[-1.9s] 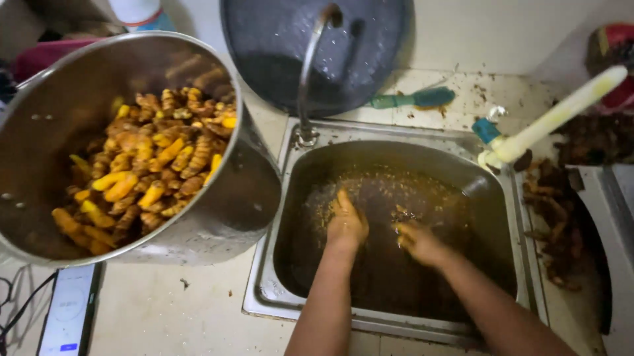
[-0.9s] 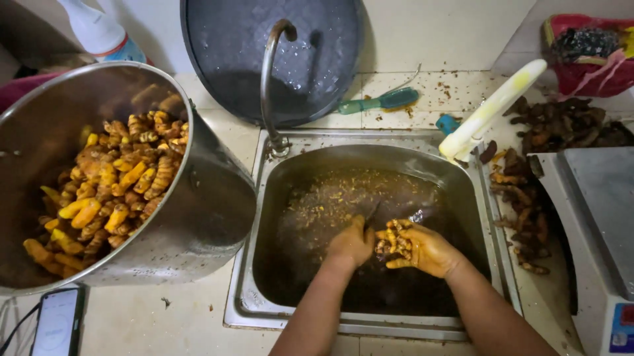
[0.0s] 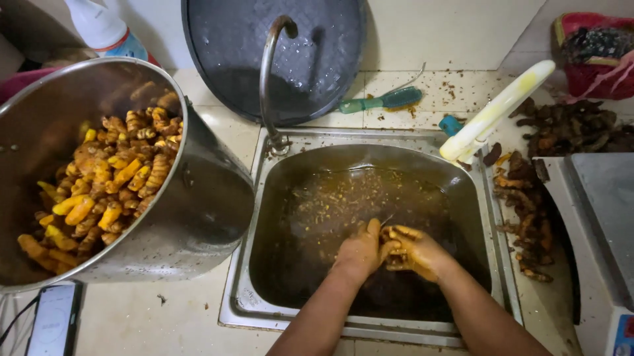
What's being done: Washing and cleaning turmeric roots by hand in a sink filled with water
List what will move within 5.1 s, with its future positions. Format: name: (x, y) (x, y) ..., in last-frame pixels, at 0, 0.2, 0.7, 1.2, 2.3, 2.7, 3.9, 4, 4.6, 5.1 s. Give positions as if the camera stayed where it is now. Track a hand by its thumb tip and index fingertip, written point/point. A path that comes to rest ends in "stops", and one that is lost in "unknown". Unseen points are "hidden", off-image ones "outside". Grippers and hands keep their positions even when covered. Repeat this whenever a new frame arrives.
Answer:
small knife: (384, 222) (386, 219) (394, 231) (397, 233) (393, 220) (399, 234) (378, 223) (380, 224) (384, 227) (388, 225)
handful of turmeric roots: (393, 247) (397, 241) (400, 229) (397, 226) (399, 231) (403, 228) (393, 232) stops
left hand: (396, 246)/(374, 234) (399, 243)/(375, 234) (402, 237)/(386, 234) (404, 240)/(391, 232) (404, 248)/(383, 235) (404, 246)/(391, 237) (395, 242)/(369, 236) (396, 243)/(372, 237) (396, 243)/(378, 231) (399, 245)/(380, 233)
right hand: (390, 234)/(386, 228) (395, 225)/(392, 224) (402, 222)/(400, 222) (396, 220)/(397, 220) (403, 225)/(396, 219) (403, 225)/(398, 219) (396, 227)/(392, 224) (397, 225)/(393, 223) (397, 222)/(392, 221) (397, 219)/(393, 225)

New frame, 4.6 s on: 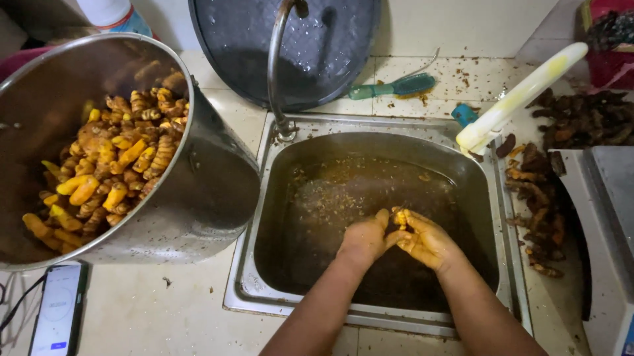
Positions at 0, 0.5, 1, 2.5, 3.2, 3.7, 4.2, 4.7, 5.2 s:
small knife: (390, 217) (395, 215) (396, 229) (388, 215) (384, 211) (385, 209) (389, 215) (385, 209) (388, 225)

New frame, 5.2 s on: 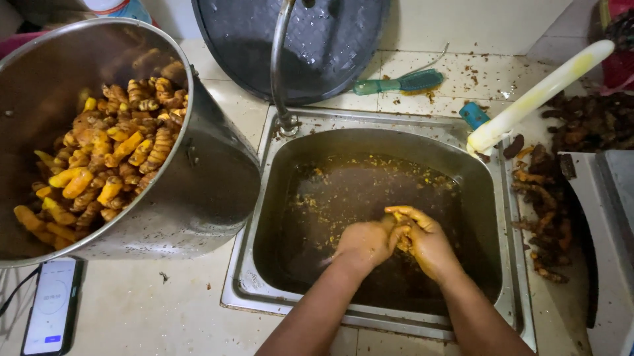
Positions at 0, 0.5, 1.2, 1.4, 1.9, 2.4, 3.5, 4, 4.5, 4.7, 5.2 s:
small knife: (390, 223) (390, 217) (392, 210) (393, 217) (400, 222) (372, 222) (379, 204) (388, 212) (388, 212) (388, 210) (380, 206)
handful of turmeric roots: (402, 227) (403, 226) (404, 224) (404, 227) (402, 220) (404, 226) (405, 214) (398, 219) (400, 211) (398, 212) (403, 209)
left hand: (406, 229)/(389, 226) (400, 228)/(383, 220) (401, 225)/(386, 215) (400, 226)/(389, 217) (404, 227)/(392, 231) (379, 239)/(364, 217) (379, 214)/(377, 198) (394, 218)/(381, 210) (400, 219)/(385, 213) (398, 215)/(384, 214) (396, 213)/(378, 220)
right hand: (401, 219)/(390, 210) (407, 214)/(395, 205) (412, 216)/(402, 207) (410, 214)/(398, 208) (409, 214)/(398, 204) (406, 223)/(402, 221) (409, 203)/(401, 203) (401, 209)/(394, 207) (403, 203)/(393, 197) (397, 208)/(390, 198) (407, 204)/(400, 198)

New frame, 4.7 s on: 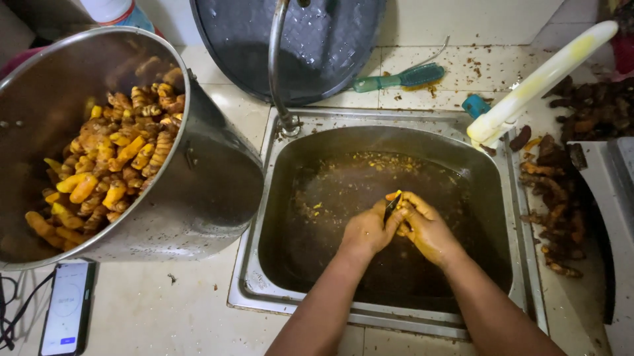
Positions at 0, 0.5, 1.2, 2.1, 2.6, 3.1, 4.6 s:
left hand: (402, 213)/(388, 212) (399, 210)/(382, 218) (396, 212)/(398, 189) (403, 214)/(406, 197) (395, 216)/(400, 202) (393, 208)/(397, 194) (394, 210)/(398, 197)
right hand: (401, 206)/(394, 196) (412, 201)/(404, 195) (419, 198)/(413, 195) (417, 201)/(409, 190) (409, 205)/(403, 198) (408, 208)/(412, 197) (404, 206)/(407, 186)

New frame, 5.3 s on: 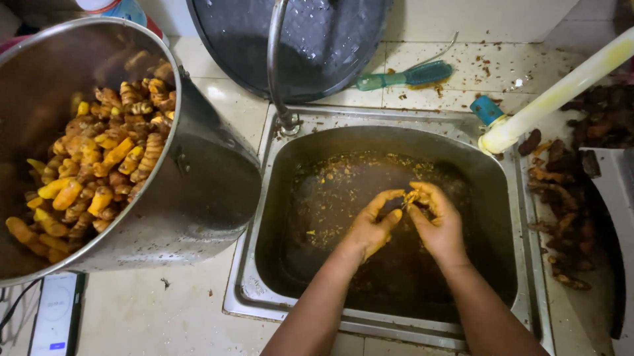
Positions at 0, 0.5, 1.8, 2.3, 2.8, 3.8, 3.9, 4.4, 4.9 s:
handful of turmeric roots: (413, 199) (404, 201) (405, 207) (402, 205) (403, 207) (408, 210) stops
left hand: (401, 210)/(403, 192) (403, 216)/(399, 185) (396, 211)/(396, 191) (392, 207)/(394, 193) (398, 216)/(393, 197) (381, 201)/(379, 203) (387, 198)/(378, 193) (393, 209)/(379, 189) (402, 214)/(382, 199)
right hand: (411, 208)/(416, 182) (409, 208)/(404, 191) (407, 213)/(404, 201) (406, 210)/(403, 200) (403, 213)/(402, 204) (411, 202)/(402, 192) (409, 204)/(400, 193) stops

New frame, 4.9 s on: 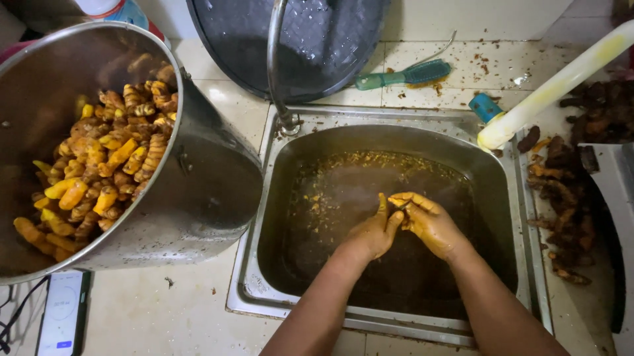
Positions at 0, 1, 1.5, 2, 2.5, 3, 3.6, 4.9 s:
small knife: (389, 209) (390, 202) (387, 193) (390, 200) (392, 206) (396, 205) (391, 205) (388, 207)
handful of turmeric roots: (406, 213) (401, 205) (398, 203) (408, 228) (406, 206) (412, 198) (406, 209) (401, 205)
left hand: (401, 212)/(382, 197) (405, 203)/(404, 188) (383, 195)/(386, 195) (379, 241)/(378, 235) (391, 210)/(395, 201) (396, 211)/(400, 201) stops
right hand: (405, 205)/(397, 195) (407, 200)/(399, 196) (402, 200)/(394, 197) (406, 230)/(406, 232) (412, 200)/(404, 200) (413, 196)/(409, 189) (407, 207)/(400, 201) (409, 208)/(402, 201)

